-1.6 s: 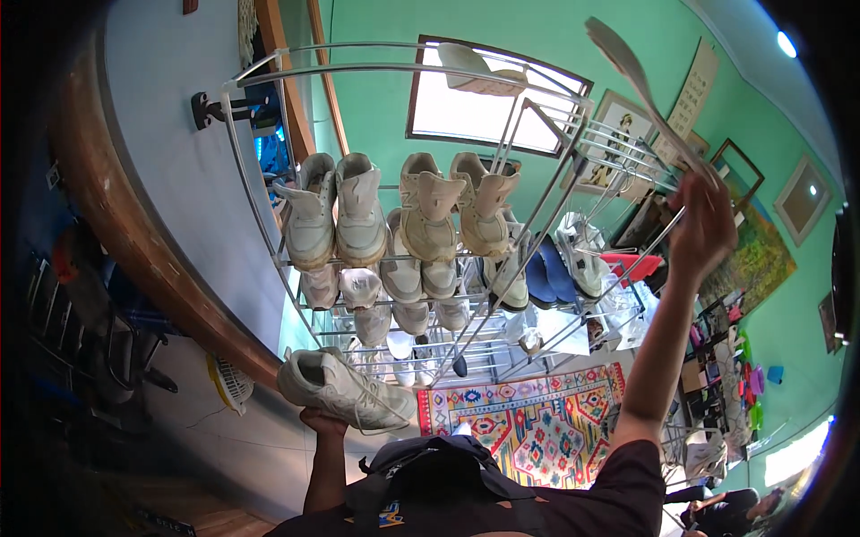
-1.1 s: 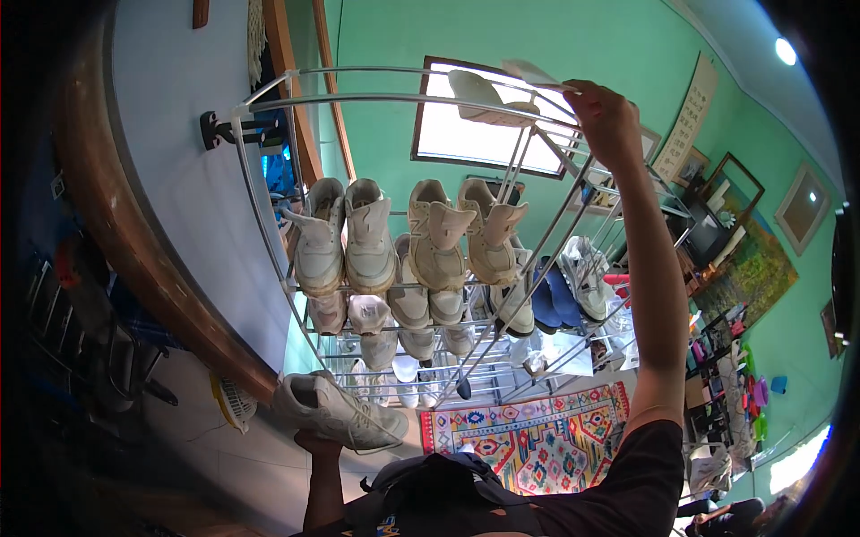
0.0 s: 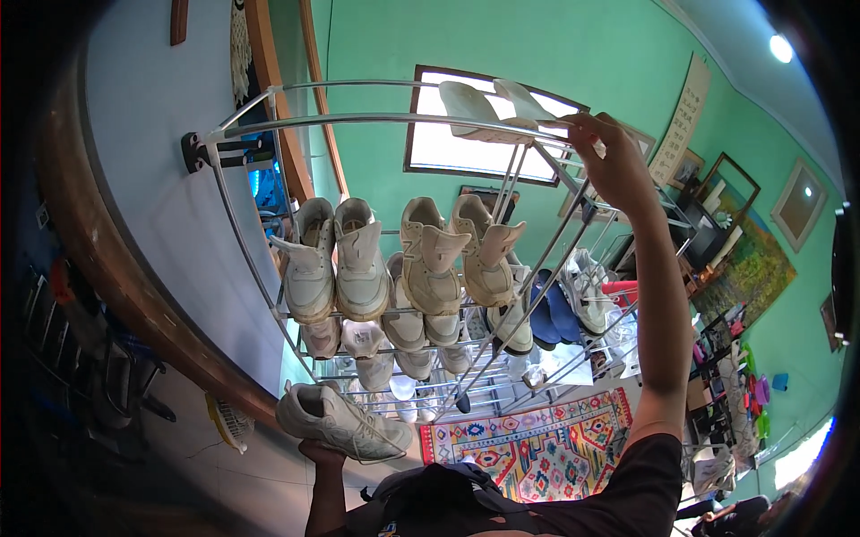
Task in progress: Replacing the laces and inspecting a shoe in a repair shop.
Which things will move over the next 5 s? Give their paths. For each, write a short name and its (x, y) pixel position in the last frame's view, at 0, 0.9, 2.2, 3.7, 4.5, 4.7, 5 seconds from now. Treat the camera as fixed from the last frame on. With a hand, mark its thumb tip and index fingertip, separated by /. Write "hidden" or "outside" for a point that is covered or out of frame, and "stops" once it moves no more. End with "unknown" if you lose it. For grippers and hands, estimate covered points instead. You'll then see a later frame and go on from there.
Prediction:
off-white sneaker: (341, 423) (348, 421) (365, 418) (354, 426) (371, 433) (388, 438) (453, 425)
white shoelace: (365, 430) (371, 427) (387, 421) (374, 426) (392, 439) (411, 444) (477, 437)
pale shoe insole: (533, 107) (536, 109) (660, 183) (657, 194) stops
pale shoe insole: (482, 115) (482, 115) (482, 115) (629, 71) (599, 166) (595, 172) (595, 172)
left hand: (309, 428)/(315, 399) (313, 427)/(320, 399) (336, 434)/(340, 397) (326, 438)/(326, 409) (335, 439)/(343, 406) (350, 440)/(360, 411) (419, 427)/(440, 406)
right hand: (575, 131)/(566, 118) (581, 135)/(575, 123) (691, 191)/(687, 186) (654, 69)/(644, 70) (634, 179)/(633, 158) (664, 254)/(660, 243) (541, 421)/(535, 402)

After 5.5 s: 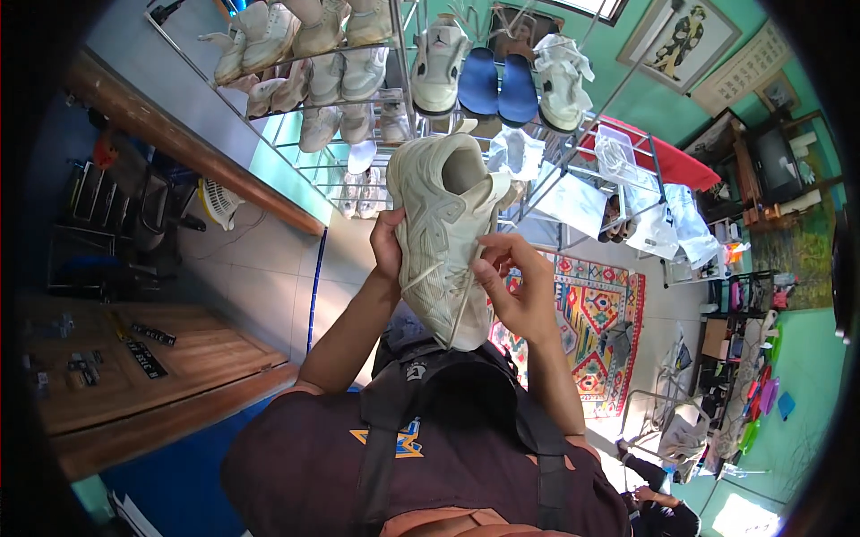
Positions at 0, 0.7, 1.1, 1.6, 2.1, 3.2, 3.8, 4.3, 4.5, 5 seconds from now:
off-white sneaker: (445, 235) (412, 228) (461, 248) (465, 253) (482, 259) (491, 266) (471, 261) (464, 237) (462, 232) (436, 212)
white shoelace: (456, 275) (426, 256) (486, 290) (511, 281) (498, 288) (513, 291) (508, 279) (511, 291) (517, 293) (491, 278)
left hand: (396, 208)/(439, 191) (355, 213)/(393, 177) (411, 223)/(449, 197) (418, 225)/(452, 206) (449, 234)/(475, 217) (468, 240)/(490, 227) (434, 234)/(460, 216) (440, 225)/(461, 204) (427, 225)/(445, 194) (407, 220)/(408, 183)
right hand: (476, 265)/(484, 241) (530, 341)/(523, 336) (500, 291)/(497, 276) (547, 290)/(549, 284) (508, 287)/(513, 280) (538, 284)/(538, 280) (555, 281)/(558, 268) (526, 301)/(526, 302) (527, 307)/(525, 311) (512, 313)/(513, 313)

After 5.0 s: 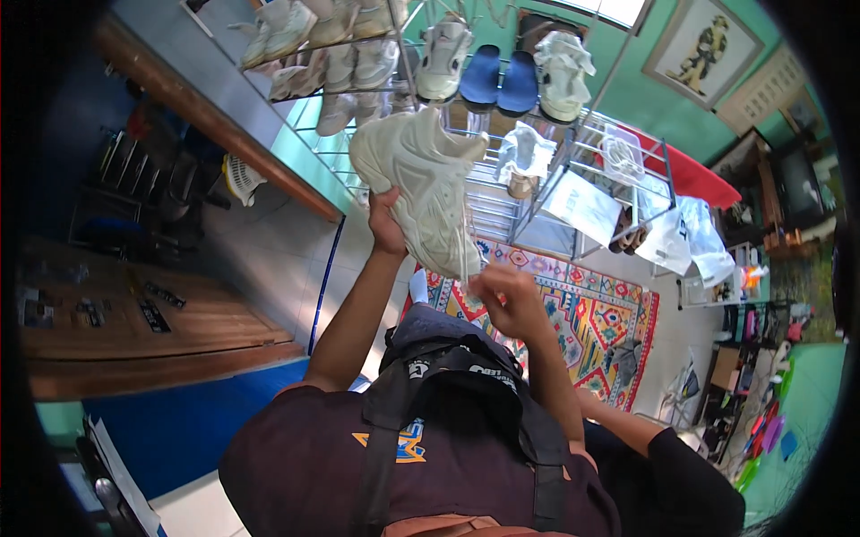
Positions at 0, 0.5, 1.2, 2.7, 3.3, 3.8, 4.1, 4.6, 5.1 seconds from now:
off-white sneaker: (421, 188) (349, 187) (427, 216) (375, 174) (339, 167) (355, 160) (361, 163) (372, 176) (383, 193)
white shoelace: (465, 252) (468, 228) (451, 249) (417, 182) (412, 165) (375, 172) (447, 189) (380, 187) (396, 208)
left hand: (391, 192)/(398, 161) (315, 188)/(325, 162) (391, 196)/(419, 181) (335, 160)/(362, 144) (302, 157)/(324, 138) (322, 146)/(346, 133) (327, 148)/(350, 137) (341, 157)/(363, 149) (354, 170)/(383, 164)
right hand: (484, 291)/(484, 291) (637, 281)/(624, 279) (466, 244)/(463, 241) (462, 164)/(458, 157) (449, 146)/(443, 137) (389, 161)/(378, 155) (506, 177)/(507, 174) (395, 184)/(399, 170) (396, 225)/(394, 225)

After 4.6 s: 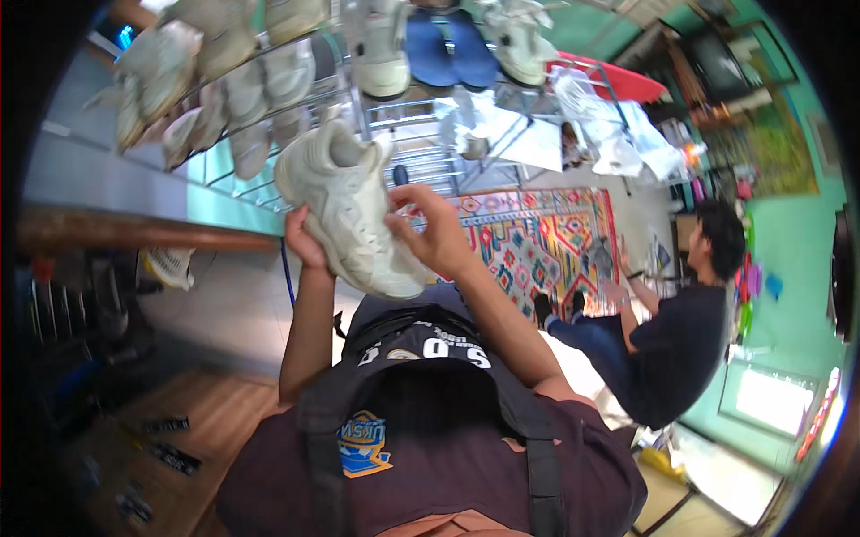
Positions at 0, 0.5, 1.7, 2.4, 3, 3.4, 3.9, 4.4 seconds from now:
off-white sneaker: (347, 209) (365, 223) (320, 137) (215, 233) (352, 173) (373, 161) (276, 177) (317, 174)
white shoelace: (380, 228) (397, 238) hidden (497, 228) (437, 206) (440, 191) (461, 158) (460, 197)
left hand: (301, 203)/(320, 180) (322, 211)/(348, 188) (322, 163)/(317, 153) (246, 273)/(202, 254) (297, 204)/(305, 144) (317, 165)/(332, 127) (232, 199)/(235, 170) (265, 192)/(273, 157)
right hand: (396, 218)/(395, 199) (406, 258)/(404, 258) (509, 274)/(518, 275) (578, 268)/(585, 267) (454, 202)/(436, 198) (457, 184)/(442, 179) (593, 167)/(588, 169) (543, 184)/(542, 177)

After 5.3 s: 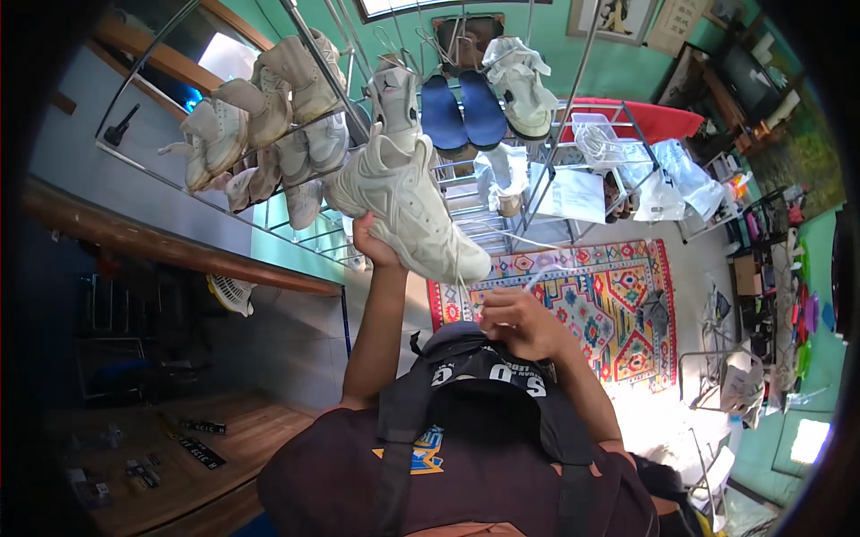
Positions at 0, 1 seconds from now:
off-white sneaker: (403, 208) (382, 232)
white shoelace: (465, 293) (476, 271)
left hand: (368, 212)/(380, 178) (347, 249)/(350, 215)
right hand: (504, 330)/(499, 325) (503, 272)/(513, 283)

